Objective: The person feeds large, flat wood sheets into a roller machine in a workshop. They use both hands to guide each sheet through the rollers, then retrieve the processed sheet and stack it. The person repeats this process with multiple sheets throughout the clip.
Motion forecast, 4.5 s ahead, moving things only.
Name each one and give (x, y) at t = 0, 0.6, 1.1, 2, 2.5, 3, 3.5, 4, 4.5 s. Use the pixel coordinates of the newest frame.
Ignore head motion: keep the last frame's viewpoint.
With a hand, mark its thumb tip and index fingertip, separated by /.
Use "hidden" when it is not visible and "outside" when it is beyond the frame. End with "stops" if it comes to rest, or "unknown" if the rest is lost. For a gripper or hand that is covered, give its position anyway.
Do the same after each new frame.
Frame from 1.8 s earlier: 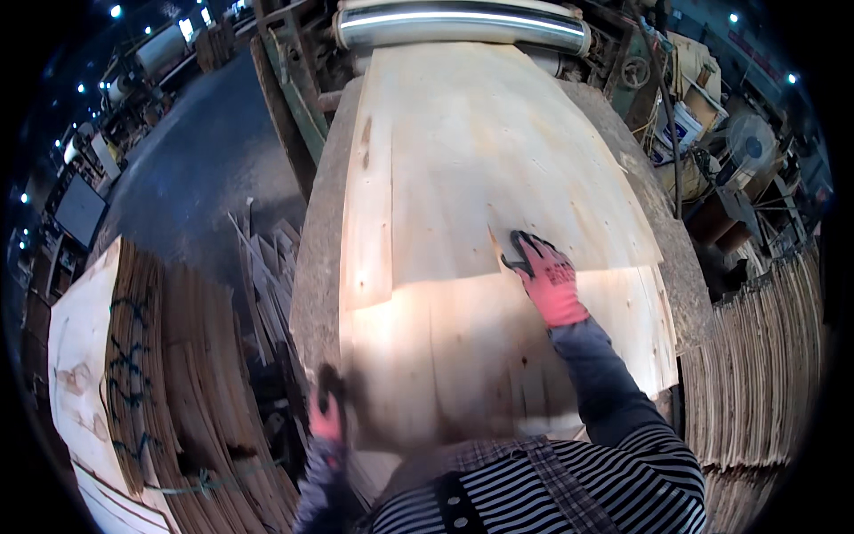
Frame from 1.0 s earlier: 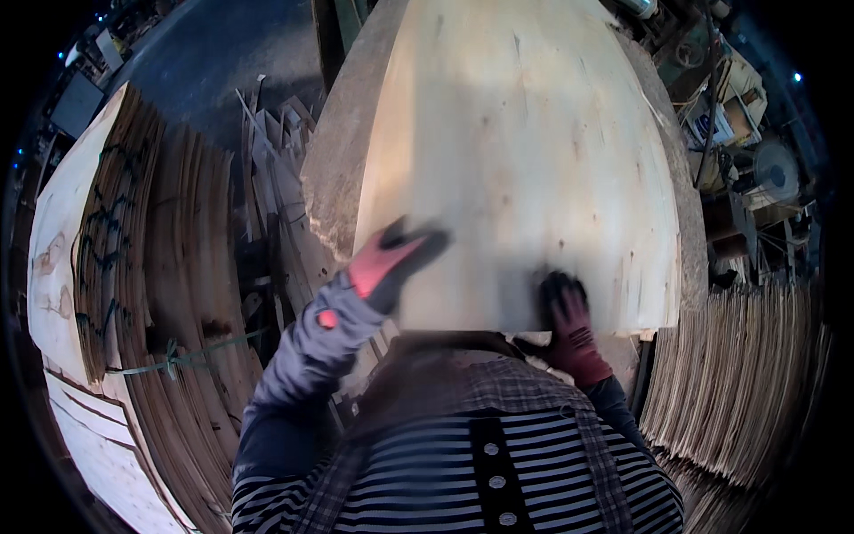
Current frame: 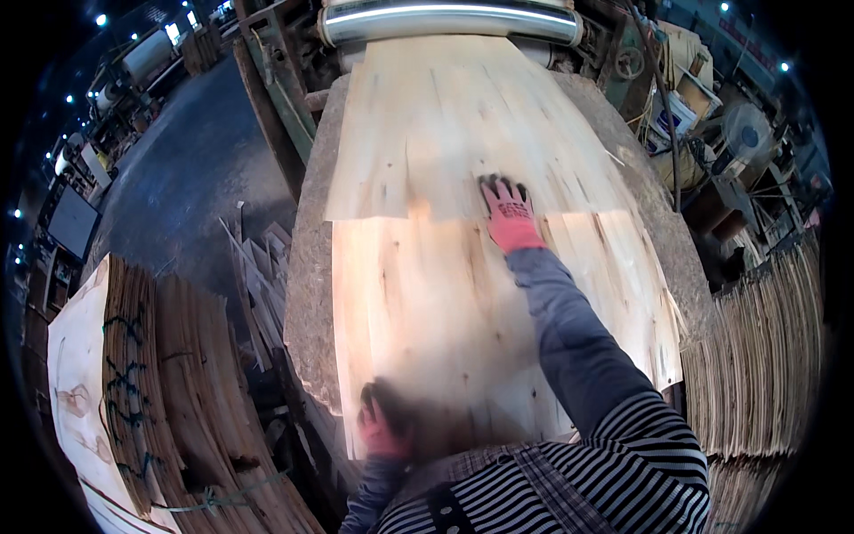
pale wood veneer sheet: (467, 307) (515, 286) (458, 323) (489, 92) hidden hidden hidden hidden hidden
pale wood veneer sheet: hidden (359, 315) (359, 315) (359, 315) (512, 367) (485, 200) (450, 108) hidden hidden
pale wood veneer sheet: hidden hidden hidden hidden (350, 352) (350, 352) (350, 352) (503, 369) (432, 306)
left hand: (408, 421)/(367, 389) (440, 399)/(448, 376) (319, 398)/(309, 368) (338, 402)/(341, 384) (433, 492)/(436, 445) (314, 398)/(299, 385) (344, 424)/(328, 394) (473, 516)/(441, 434) (327, 408)/(320, 381)
right hand: (485, 217)/(485, 185) (550, 444)/(559, 403) (542, 460)/(550, 426) (486, 408)/(478, 363) (607, 445)/(623, 422) (513, 342)/(499, 307) (450, 323)/(447, 278) (618, 415)/(616, 388) (554, 410)/(549, 379)

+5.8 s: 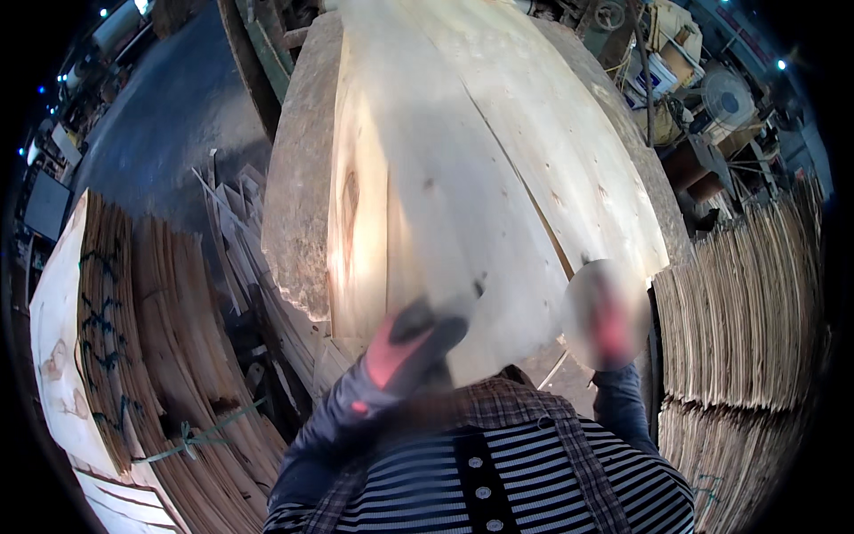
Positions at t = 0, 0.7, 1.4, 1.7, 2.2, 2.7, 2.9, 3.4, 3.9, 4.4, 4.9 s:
split wood veneer sheet: (507, 167) (491, 61) (448, 9) hidden hidden hidden hidden hidden hidden hidden hidden
brown-streaked wood veneer sheet: (363, 214) (363, 214) (473, 157) (498, 177) (505, 99) (471, 51) (459, 40) hidden hidden hidden hidden
brown-streaked split veneer sheet: hidden hidden hidden hidden (463, 177) (463, 177) (463, 177) (454, 201) (486, 93) (477, 25) hidden
pale wood veneer sheet: hidden hidden hidden hidden hidden hidden hidden hidden (481, 267) (481, 267) (476, 156)
left hand: (445, 325)/(456, 305) (303, 250)/(305, 240) (340, 325)/(319, 294) (373, 363)/(367, 336) (332, 291)/(320, 270) (352, 330)/(327, 304) (344, 329)/(330, 309) (324, 289)/(307, 223) (380, 336)/(347, 314) (357, 332)/(337, 308) (402, 299)/(415, 277)
right hand: (590, 314)/(595, 277) (505, 174)/(492, 145) (500, 316)/(497, 263) (536, 342)/(546, 297) (522, 255)/(527, 217) (460, 122)/(461, 95) (461, 187)/(463, 151) (558, 312)/(564, 273) (547, 210)/(543, 167) (460, 128)/(465, 95) (535, 332)/(539, 285)

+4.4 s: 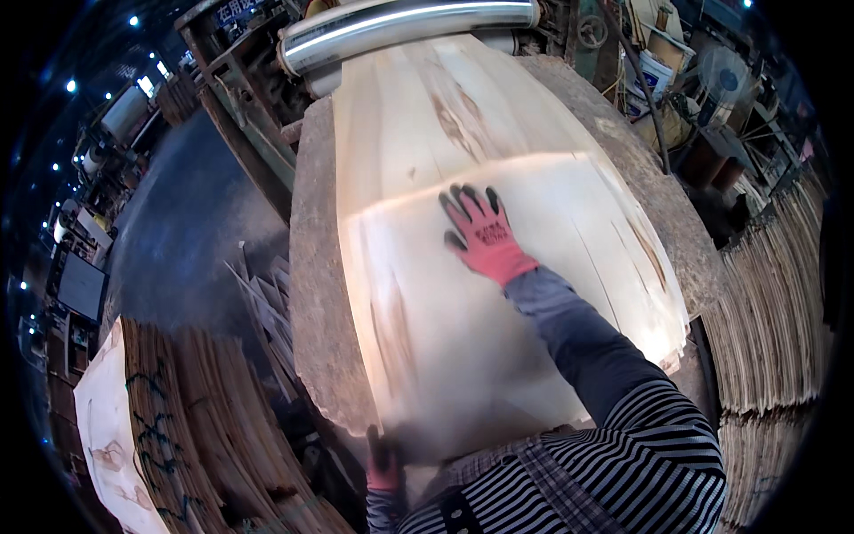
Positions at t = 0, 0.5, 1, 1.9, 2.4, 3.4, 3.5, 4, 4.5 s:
pale wood veneer sheet: (494, 294) (474, 295) (444, 266) (414, 108) hidden hidden hidden hidden hidden
pale wood veneer sheet: hidden hidden (477, 441) (477, 441) (453, 353) (423, 115) (423, 115) (423, 115) hidden
pale wood veneer sheet: hidden hidden hidden hidden (491, 284) (491, 284) (491, 284) (502, 289) (475, 168)
left hand: (393, 445)/(372, 425) (414, 449)/(424, 427) (421, 444)/(388, 425) (370, 440)/(364, 428) (378, 468)/(372, 423) (414, 442)/(395, 423) (412, 442)/(394, 424) (398, 477)/(382, 428) (399, 439)/(377, 421)
right hand: (456, 239)/(453, 202) (560, 428)/(559, 388) (578, 388)/(588, 340) (516, 394)/(518, 349) (574, 412)/(574, 383) (472, 318)/(470, 276) (499, 373)/(498, 328) (562, 427)/(574, 395) (495, 286)/(496, 251)

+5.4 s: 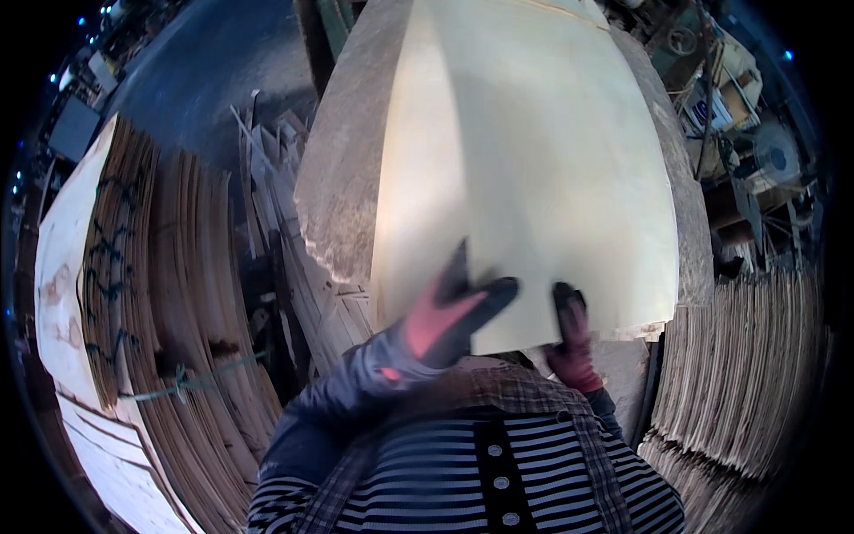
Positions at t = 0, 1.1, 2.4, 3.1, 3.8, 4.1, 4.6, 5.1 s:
pale wood veneer sheet: (554, 167) (548, 14) hidden hidden hidden hidden hidden hidden
pale wood veneer sheet: (416, 187) (416, 187) (578, 46) outside hidden hidden hidden hidden
pale wood veneer sheet: hidden hidden (647, 138) (647, 138) (626, 118) (577, 54) (562, 15) (562, 15)
pale wood veneer sheet: hidden hidden hidden hidden hidden (517, 236) (517, 236) (560, 149)
left hand: (487, 294)/(488, 242) (367, 288)/(357, 274) (391, 294)/(369, 267) (382, 281)/(363, 258) (413, 271)/(393, 219) (378, 281)/(354, 258) (375, 298)/(355, 278) (456, 339)/(453, 261)
right hand: (547, 340)/(563, 301) (502, 166)/(515, 133) (539, 135)/(550, 110) (516, 322)/(532, 279) (501, 329)/(507, 284) (521, 177)/(531, 140) (505, 120)/(521, 87) (558, 335)/(575, 296)

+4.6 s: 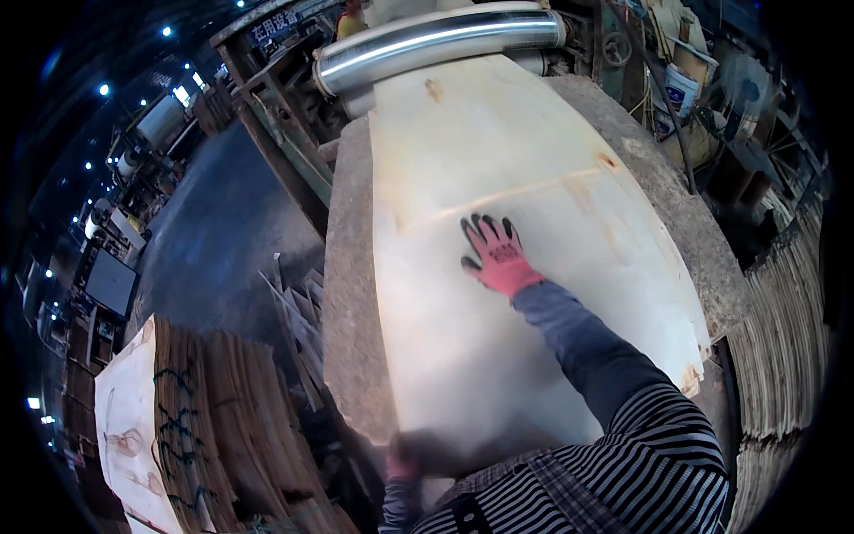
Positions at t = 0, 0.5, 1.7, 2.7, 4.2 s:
pale wood veneer sheet: (520, 307) (521, 288) (534, 252) (463, 224) (463, 224)
long dark pole: (670, 113) (670, 113) (670, 113) (670, 113) (636, 52)
left hand: (414, 448)/(395, 434) (449, 492)/(433, 440) (415, 428)/(394, 410) (705, 244)/(692, 217) (688, 185)/(677, 188)
right hand: (471, 270)/(474, 232) (577, 443)/(579, 409) (545, 440)/(546, 414) (768, 316)/(771, 292) (648, 67)/(645, 68)

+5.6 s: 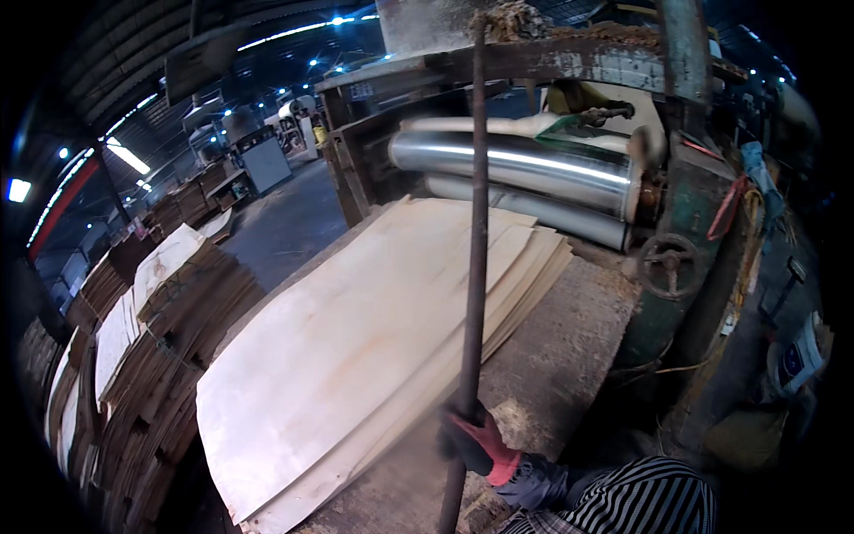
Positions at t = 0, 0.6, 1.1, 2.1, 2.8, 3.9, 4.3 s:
long dark pole: (478, 274) (491, 235) (490, 256) (496, 282) (479, 301) (475, 306) (480, 333)
left hand: (458, 507)/(450, 498) (458, 494)/(449, 488) (464, 521)/(453, 512) outside outside outside/(447, 533) outside/(445, 532)
right hand: (448, 413)/(447, 408) (470, 328)/(466, 327) (477, 322)/(472, 326) (486, 354)/(480, 355) (461, 387)/(461, 391) (452, 413)/(447, 403) (455, 429)/(453, 430)

